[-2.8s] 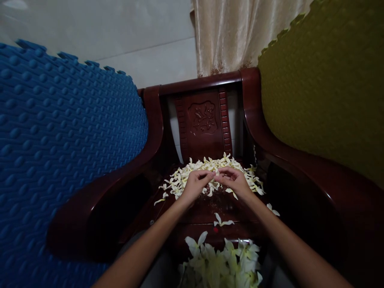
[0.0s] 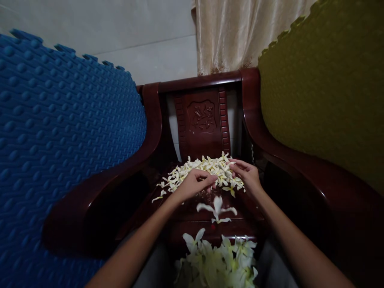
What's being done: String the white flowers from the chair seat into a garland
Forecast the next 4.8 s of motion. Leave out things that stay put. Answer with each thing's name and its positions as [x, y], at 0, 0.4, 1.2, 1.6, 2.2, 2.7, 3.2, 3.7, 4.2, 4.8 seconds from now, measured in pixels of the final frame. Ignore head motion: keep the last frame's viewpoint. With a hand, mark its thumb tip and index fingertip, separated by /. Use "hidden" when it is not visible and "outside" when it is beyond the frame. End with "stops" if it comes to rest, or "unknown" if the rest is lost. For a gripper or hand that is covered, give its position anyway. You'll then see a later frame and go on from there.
white flower: hidden [217, 183] [215, 182] [216, 184] [215, 187] [204, 189] hidden hidden hidden hidden
left hand: [217, 176]/[214, 187] [220, 181]/[217, 177] [215, 172]/[214, 179] [218, 177]/[217, 179] [217, 184]/[214, 179] [213, 170]/[214, 185] [221, 182]/[218, 184] [219, 183]/[210, 182] [214, 172]/[213, 179] [218, 180]/[213, 181]
right hand: [229, 165]/[229, 160] [219, 176]/[221, 175] [220, 173]/[220, 174] [218, 174]/[218, 176] [215, 176]/[215, 175] [229, 165]/[229, 167] [216, 178]/[220, 181] [217, 176]/[215, 173] [217, 177]/[217, 180] [215, 181]/[217, 180]

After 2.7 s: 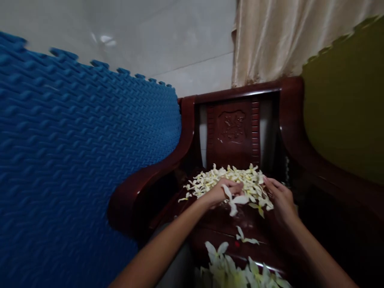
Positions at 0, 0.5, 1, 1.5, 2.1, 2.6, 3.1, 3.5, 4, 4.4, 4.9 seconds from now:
white flower: hidden [246, 202] [244, 194] [241, 196] [241, 197] [242, 200] [241, 196] [242, 201] [246, 212] hidden hidden
left hand: [245, 183]/[244, 198] [252, 197]/[248, 199] [250, 197]/[240, 195] [246, 185]/[243, 192] [248, 194]/[242, 194] [250, 190]/[241, 194] [245, 187]/[240, 190] [250, 191]/[242, 191] [253, 195]/[240, 198] [241, 176]/[241, 188] [251, 197]/[250, 197]
right hand: [262, 180]/[261, 182] [247, 192]/[250, 196] [248, 190]/[246, 187] [248, 191]/[248, 194] [245, 195]/[248, 194] [249, 195]/[248, 193] [254, 191]/[253, 190] [250, 200]/[247, 191] [264, 183]/[264, 183] [259, 189]/[255, 189] [258, 191]/[258, 186]

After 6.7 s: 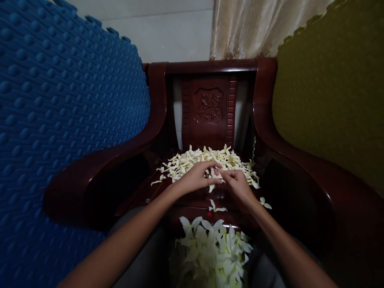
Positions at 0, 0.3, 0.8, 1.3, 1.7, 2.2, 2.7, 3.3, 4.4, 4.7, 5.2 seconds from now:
white flower: [214, 179] [211, 177] [213, 179] [210, 182] [215, 182] [222, 191] [216, 180] [219, 174] [218, 174] [218, 173] [220, 170]
left hand: [223, 183]/[224, 170] [219, 177]/[218, 172] [218, 176]/[218, 172] [219, 178]/[214, 179] [220, 178]/[220, 182] [222, 184]/[220, 183] [223, 173]/[218, 174] [224, 169]/[219, 173] [223, 168]/[220, 172] [222, 167]/[223, 170] [221, 172]/[220, 170]
right hand: [220, 170]/[229, 184] [219, 169]/[225, 183] [221, 171]/[219, 177] [220, 174]/[219, 173] [221, 175]/[220, 173] [223, 179]/[219, 176] [223, 176]/[220, 171] [222, 175]/[222, 168] [220, 176]/[222, 168] [222, 173]/[223, 168] [222, 173]/[225, 167]

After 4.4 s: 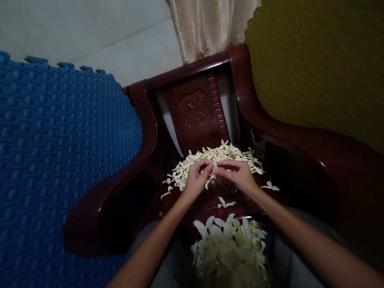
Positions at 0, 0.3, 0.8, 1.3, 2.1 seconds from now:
left hand: [216, 165]/[216, 169] [215, 165]/[218, 167] [216, 169]/[215, 167] [207, 160]/[205, 160] [216, 167]/[216, 173]
right hand: [215, 174]/[216, 165] [216, 170]/[218, 165] [217, 169]/[219, 164] [230, 165]/[227, 161] [226, 164]/[226, 162]

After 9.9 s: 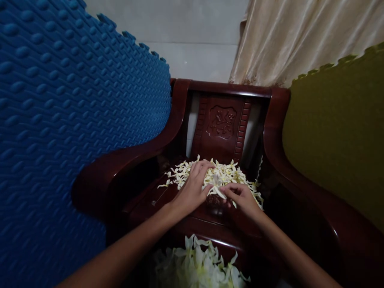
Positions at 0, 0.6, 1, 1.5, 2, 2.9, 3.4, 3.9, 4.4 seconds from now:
white flower: [216, 189] [221, 192] [225, 201] [226, 202] [228, 200] [230, 195] [229, 196] [231, 193] [237, 214]
left hand: [213, 184]/[216, 169] [222, 194]/[223, 189] [232, 200]/[227, 197] [233, 200]/[229, 197] [234, 198]/[232, 195] [232, 195]/[231, 193] [230, 197]/[230, 194] [233, 192]/[232, 188] [215, 170]/[214, 168]
right hand: [221, 188]/[221, 197] [225, 191]/[224, 204] [231, 196]/[233, 201] [235, 194]/[235, 203] [236, 193]/[237, 202] [229, 198]/[231, 201] [227, 203]/[232, 202] [233, 195]/[237, 198] [237, 206]/[237, 210]

